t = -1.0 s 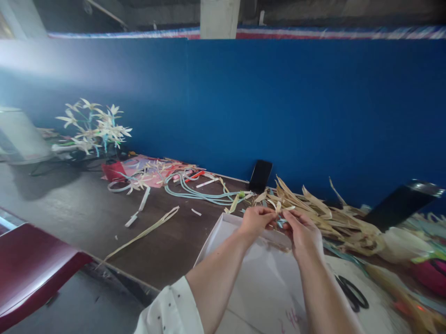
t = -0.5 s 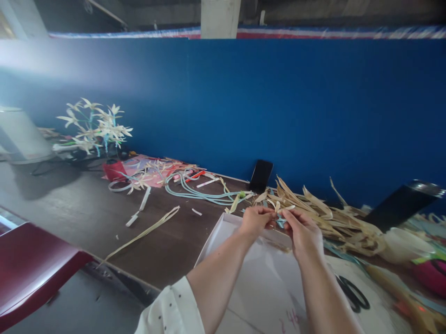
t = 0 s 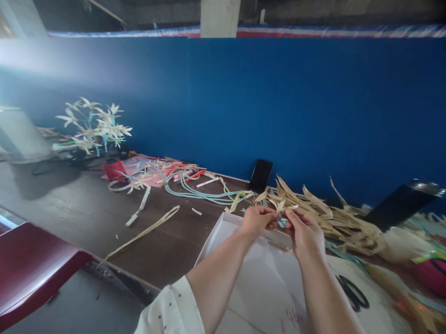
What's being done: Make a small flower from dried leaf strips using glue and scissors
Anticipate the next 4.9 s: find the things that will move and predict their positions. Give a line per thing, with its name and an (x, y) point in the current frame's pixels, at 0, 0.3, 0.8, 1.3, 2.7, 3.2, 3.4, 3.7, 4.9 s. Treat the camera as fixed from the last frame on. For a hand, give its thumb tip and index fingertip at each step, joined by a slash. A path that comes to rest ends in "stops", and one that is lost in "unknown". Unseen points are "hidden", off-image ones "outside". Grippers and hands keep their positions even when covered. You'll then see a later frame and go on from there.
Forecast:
small dried-leaf flower with blue stem: (279, 212) (279, 211) (279, 211) (277, 211) (265, 205) (267, 204) (267, 206) (265, 201) (258, 198)
yellow hot glue gun: (397, 291) (397, 291) (397, 291) (397, 291) hidden hidden hidden (393, 209) (288, 210)
left hand: (281, 213)/(278, 214) (279, 212)/(276, 212) (279, 212)/(276, 213) (278, 211)/(276, 213) (268, 207)/(265, 210) (269, 209)/(265, 210) (269, 209)/(266, 211) (268, 206)/(265, 209) (259, 199)/(259, 201)

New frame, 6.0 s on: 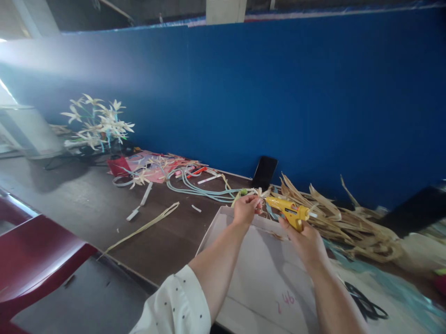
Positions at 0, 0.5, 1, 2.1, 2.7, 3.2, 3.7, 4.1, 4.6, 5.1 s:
yellow hot glue gun: (290, 210) (290, 210) (290, 210) (290, 210) (290, 210) (290, 210) (297, 210) (376, 226) (399, 298) (387, 294)
right hand: (280, 218)/(283, 222) (281, 218)/(283, 221) (281, 218)/(283, 221) (281, 217)/(283, 221) (281, 217)/(283, 221) (280, 218)/(283, 222) (285, 216)/(289, 226) (354, 233)/(357, 241) (389, 302)/(407, 316) unknown

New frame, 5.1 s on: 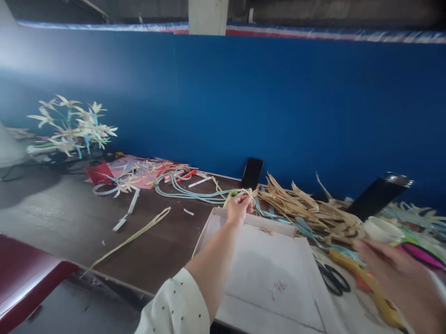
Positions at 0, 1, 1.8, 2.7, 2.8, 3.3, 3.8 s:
small dried-leaf flower with blue stem: (250, 195) (254, 195) (254, 196) (259, 198) stops

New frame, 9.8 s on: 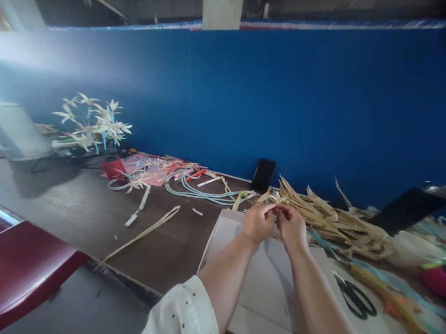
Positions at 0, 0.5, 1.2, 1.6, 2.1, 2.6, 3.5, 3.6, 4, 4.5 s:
left hand: (270, 212)/(279, 205) (274, 208)/(275, 203) (276, 207)/(276, 204) (274, 207)/(273, 205) (273, 206)/(272, 205) (272, 207)/(271, 205) (271, 206)/(272, 208) (270, 205)/(270, 207) (275, 211)/(274, 213) (271, 210)/(274, 213)
right hand: (275, 207)/(275, 205) (274, 208)/(274, 205) (275, 208)/(282, 200) (275, 208)/(281, 198) (276, 207)/(275, 203) (270, 209)/(269, 210) (270, 209)/(268, 208) (272, 209)/(271, 203) (282, 204)/(279, 206) (281, 207)/(281, 208)

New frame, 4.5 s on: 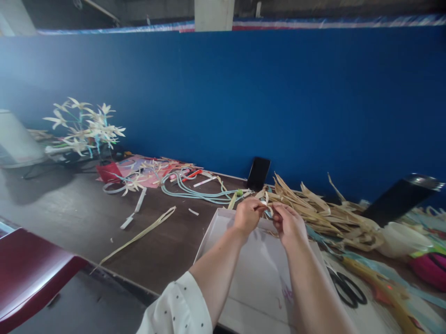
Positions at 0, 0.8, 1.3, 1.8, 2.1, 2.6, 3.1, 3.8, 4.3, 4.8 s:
left hand: (265, 207)/(268, 210) (264, 206)/(266, 206) (265, 208)/(267, 210) (268, 211)/(270, 213) (270, 213)/(271, 215) (262, 204)/(264, 205) (260, 203)/(261, 205) (261, 203)/(261, 206) (267, 207)/(266, 209) (273, 212)/(269, 213)
right hand: (273, 204)/(274, 204) (279, 200)/(277, 202) (283, 197)/(275, 200) (274, 202)/(274, 205) (273, 202)/(275, 206) (276, 198)/(269, 205) (265, 205)/(267, 211) (271, 200)/(267, 209) (274, 200)/(274, 204) (275, 201)/(277, 206)

